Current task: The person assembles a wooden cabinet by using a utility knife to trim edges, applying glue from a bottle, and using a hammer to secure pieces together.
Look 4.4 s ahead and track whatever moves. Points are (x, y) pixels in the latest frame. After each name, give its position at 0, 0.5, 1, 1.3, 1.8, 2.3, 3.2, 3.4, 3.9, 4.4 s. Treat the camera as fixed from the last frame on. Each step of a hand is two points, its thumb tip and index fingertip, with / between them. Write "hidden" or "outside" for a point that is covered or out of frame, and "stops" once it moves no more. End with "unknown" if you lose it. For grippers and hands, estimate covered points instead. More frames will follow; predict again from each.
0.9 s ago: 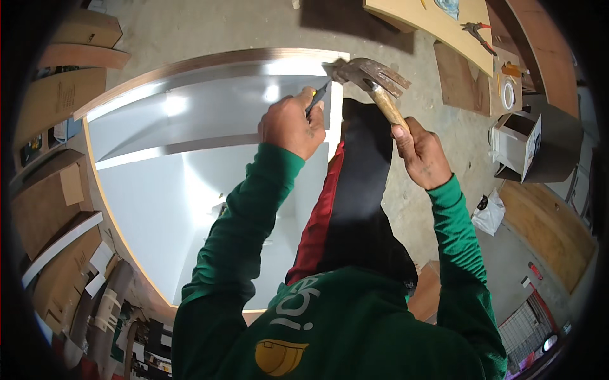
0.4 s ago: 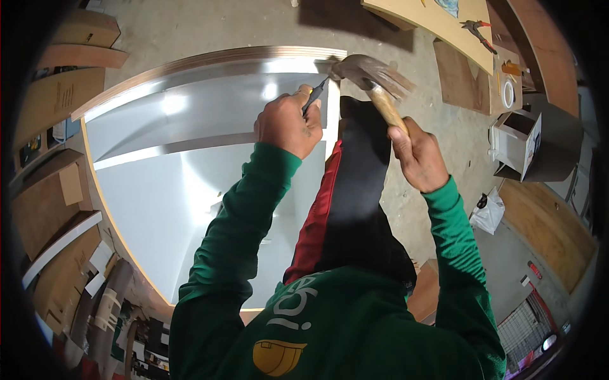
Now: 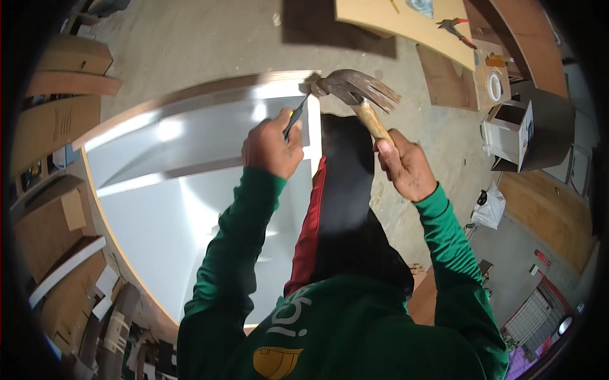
claw hammer with wooden handle: (367, 113) (420, 12) (404, 19) (419, 42) stops
black and yellow utility knife: (295, 117) (288, 124) (282, 128) (287, 123) (276, 137) (276, 137) (276, 137) (276, 137) (281, 129) (318, 127)
left hand: (297, 128)/(289, 112) (293, 139)/(276, 108) (280, 150)/(272, 128) (279, 138)/(275, 124) (226, 120)/(227, 115) (222, 113)/(225, 117) (225, 112)/(223, 126) (227, 113)/(225, 123) (280, 146)/(265, 143) (313, 152)/(286, 161)
right hand: (380, 141)/(385, 155) (417, 27)/(429, 35) (401, 27)/(414, 29) (390, 56)/(401, 51) (348, 138)/(360, 122) (344, 137)/(356, 122) (346, 137)/(356, 123) (345, 137)/(356, 122) (345, 137)/(356, 122) (350, 139)/(360, 124)

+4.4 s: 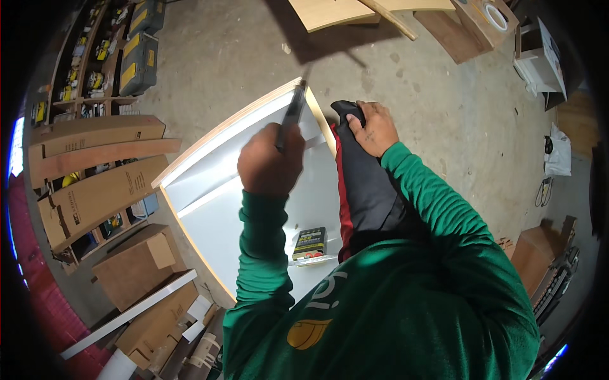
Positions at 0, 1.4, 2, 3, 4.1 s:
black and yellow utility knife: (292, 112) (383, 111) (391, 98) (335, 9) hidden
left hand: (300, 130)/(287, 143) (306, 95)/(302, 97) (353, 109)/(345, 107) (311, 98)/(301, 105) (310, 106)/(300, 110)
right hand: (355, 117)/(361, 102) (373, 119)/(366, 130) (377, 119)/(383, 112) (333, 13)/(337, 9) (309, 95)/(311, 96)

